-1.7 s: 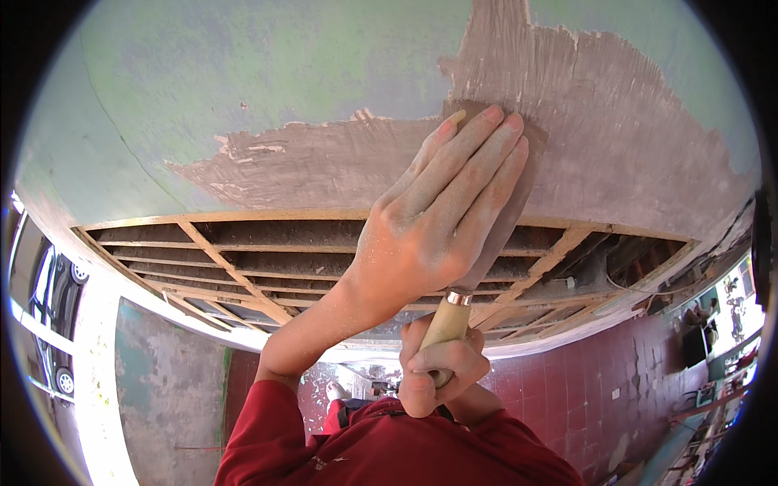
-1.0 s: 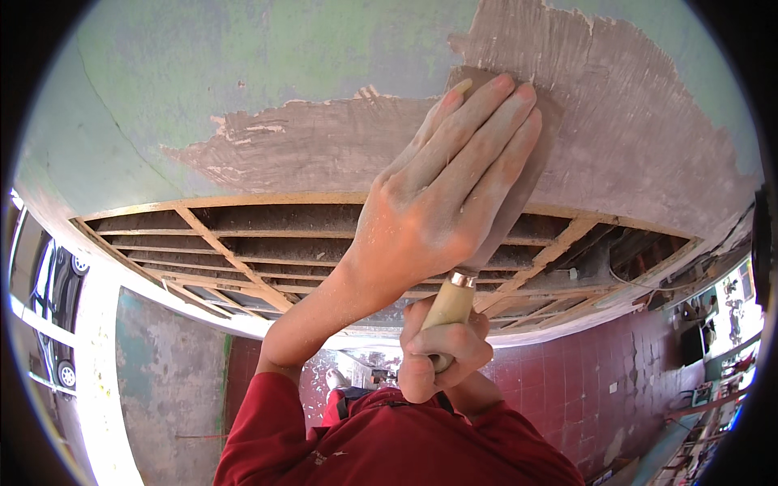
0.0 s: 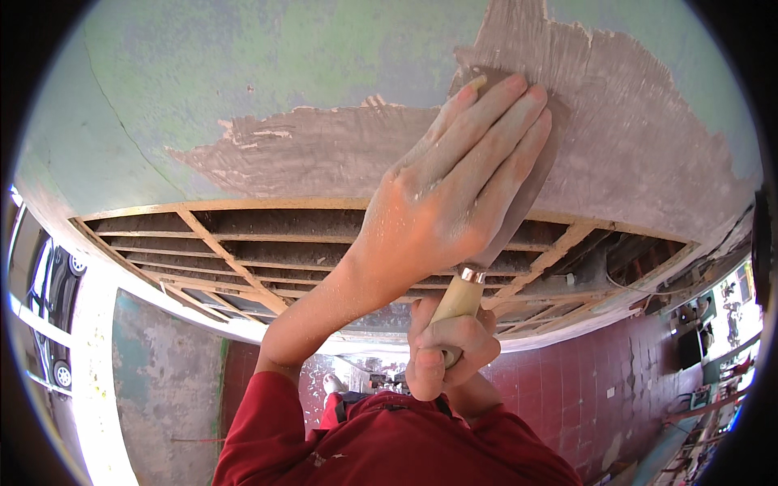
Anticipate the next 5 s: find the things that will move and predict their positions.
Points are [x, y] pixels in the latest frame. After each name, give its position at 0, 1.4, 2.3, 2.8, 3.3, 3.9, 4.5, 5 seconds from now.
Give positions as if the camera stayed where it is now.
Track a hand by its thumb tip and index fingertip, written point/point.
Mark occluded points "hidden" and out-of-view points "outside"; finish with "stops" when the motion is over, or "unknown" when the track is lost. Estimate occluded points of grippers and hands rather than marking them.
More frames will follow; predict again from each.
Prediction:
metal paint scraper with wooden handle: [492, 244] [495, 245] [466, 265] [465, 262] [473, 264] [474, 255] [488, 237] [481, 255]
left hand: [507, 169]/[543, 123] [496, 180]/[523, 126] [482, 196]/[512, 151] [477, 192]/[503, 141] [484, 186]/[520, 140] [486, 175]/[521, 129] [498, 163]/[534, 109] [490, 173]/[525, 122]
right hand: [400, 348]/[411, 337] [407, 360]/[412, 346] [384, 361]/[393, 359] [386, 358]/[395, 355] [388, 356]/[398, 352] [392, 355]/[398, 348] [399, 359]/[402, 344] [400, 365]/[405, 350]

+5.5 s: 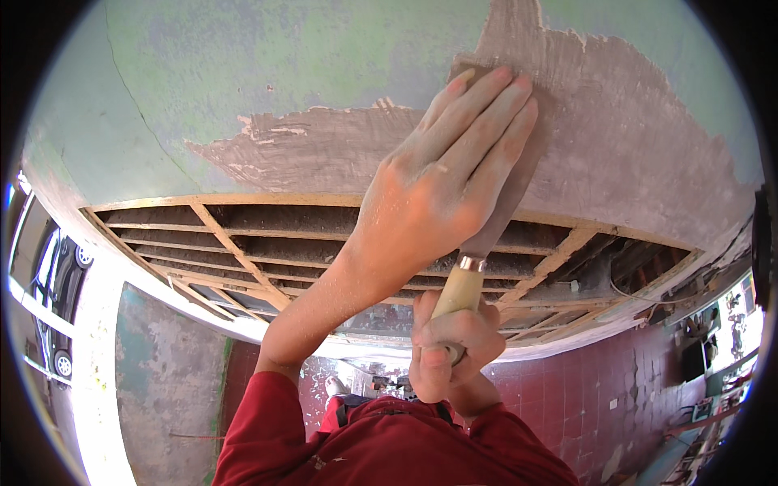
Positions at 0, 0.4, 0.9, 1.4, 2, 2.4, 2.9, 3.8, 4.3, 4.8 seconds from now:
metal paint scraper with wooden handle: [489, 232] [487, 246] [506, 228] [496, 237] [501, 216] [494, 236] [509, 215] [501, 233] [501, 232] [509, 222]
left hand: [496, 162]/[534, 112] [492, 172]/[527, 123] [503, 165]/[536, 107] [505, 158]/[543, 109] [506, 144]/[547, 95] [493, 164]/[524, 105] [499, 167]/[523, 99] [490, 162]/[521, 102] [491, 153]/[533, 91] [502, 147]/[536, 89]
right hand: [408, 352]/[411, 341] [409, 350]/[411, 342] [414, 350]/[420, 338] [414, 342]/[421, 337] [412, 339]/[418, 331] [415, 346]/[420, 338] [424, 344]/[425, 331] [413, 346]/[417, 333] [415, 353]/[420, 340] [407, 358]/[410, 342]

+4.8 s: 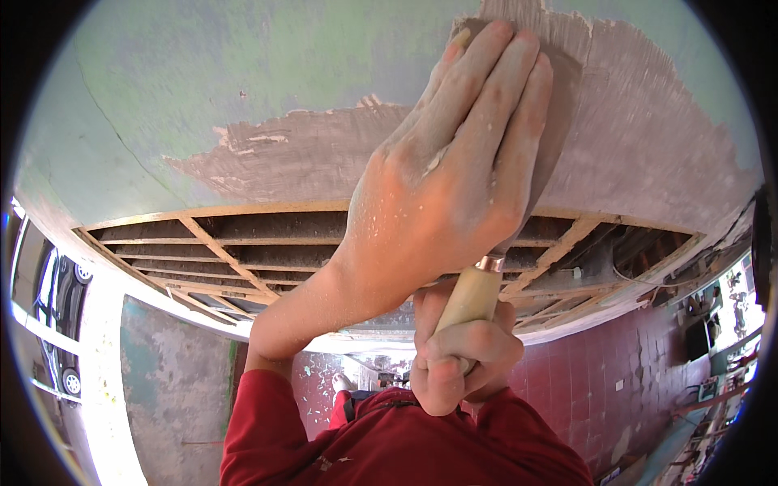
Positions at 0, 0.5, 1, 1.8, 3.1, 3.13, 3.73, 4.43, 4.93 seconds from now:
metal paint scraper with wooden handle: [511, 226] [501, 244] [523, 211] [517, 217] [515, 220] [518, 224] [523, 190] [525, 193] [538, 174]
left hand: [499, 140]/[536, 76] [495, 148]/[528, 87] [497, 141]/[520, 80] [500, 141]/[532, 70] [498, 128]/[539, 60] [499, 128]/[547, 61] [500, 103]/[562, 36] [502, 99]/[559, 35] [504, 87]/[563, 19]
right hand: [407, 370]/[410, 353] [410, 368]/[416, 356] [408, 363]/[418, 350] [424, 343]/[430, 331] [420, 340]/[428, 333] [422, 341]/[429, 334] [417, 323]/[427, 316] [426, 323]/[432, 317] [448, 339]/[444, 321]

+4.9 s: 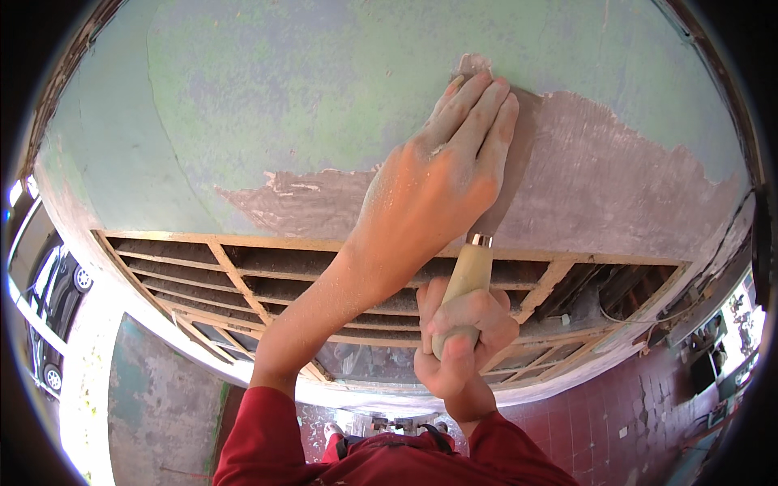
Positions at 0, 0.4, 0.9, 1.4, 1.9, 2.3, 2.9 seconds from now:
metal paint scraper with wooden handle: [495, 215] [489, 215] [495, 213] [499, 211] [501, 199] [468, 273] [469, 253]
left hand: [476, 156]/[514, 103] [477, 155]/[514, 103] [482, 154]/[509, 106] [485, 150]/[517, 101] [484, 143]/[510, 92] [458, 219]/[488, 167] [460, 197]/[492, 144]
right hand: [433, 337]/[432, 328] [428, 322]/[428, 322] [415, 326]/[425, 326] [418, 331]/[433, 328] [418, 323]/[433, 319] [406, 363]/[412, 360] [398, 357]/[408, 352]

